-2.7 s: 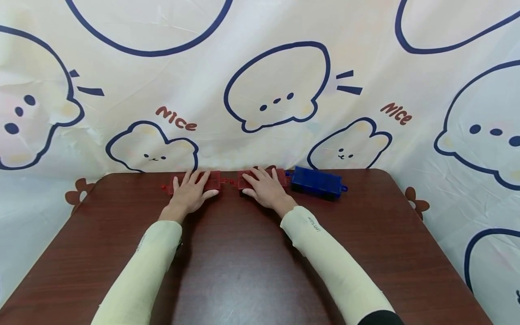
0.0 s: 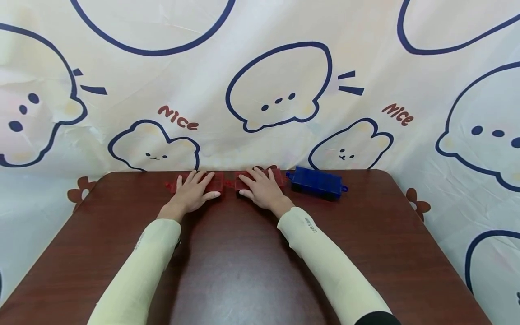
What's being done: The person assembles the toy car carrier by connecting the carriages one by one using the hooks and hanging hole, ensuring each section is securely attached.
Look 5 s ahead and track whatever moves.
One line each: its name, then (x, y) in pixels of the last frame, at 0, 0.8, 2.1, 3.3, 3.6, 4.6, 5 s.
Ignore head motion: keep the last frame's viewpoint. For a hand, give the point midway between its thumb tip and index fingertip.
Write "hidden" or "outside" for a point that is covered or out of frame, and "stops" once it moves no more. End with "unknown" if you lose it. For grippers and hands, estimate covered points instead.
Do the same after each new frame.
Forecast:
right hand: (234, 183) (234, 183) (237, 179) (251, 174) (254, 174) (279, 169) (285, 170)

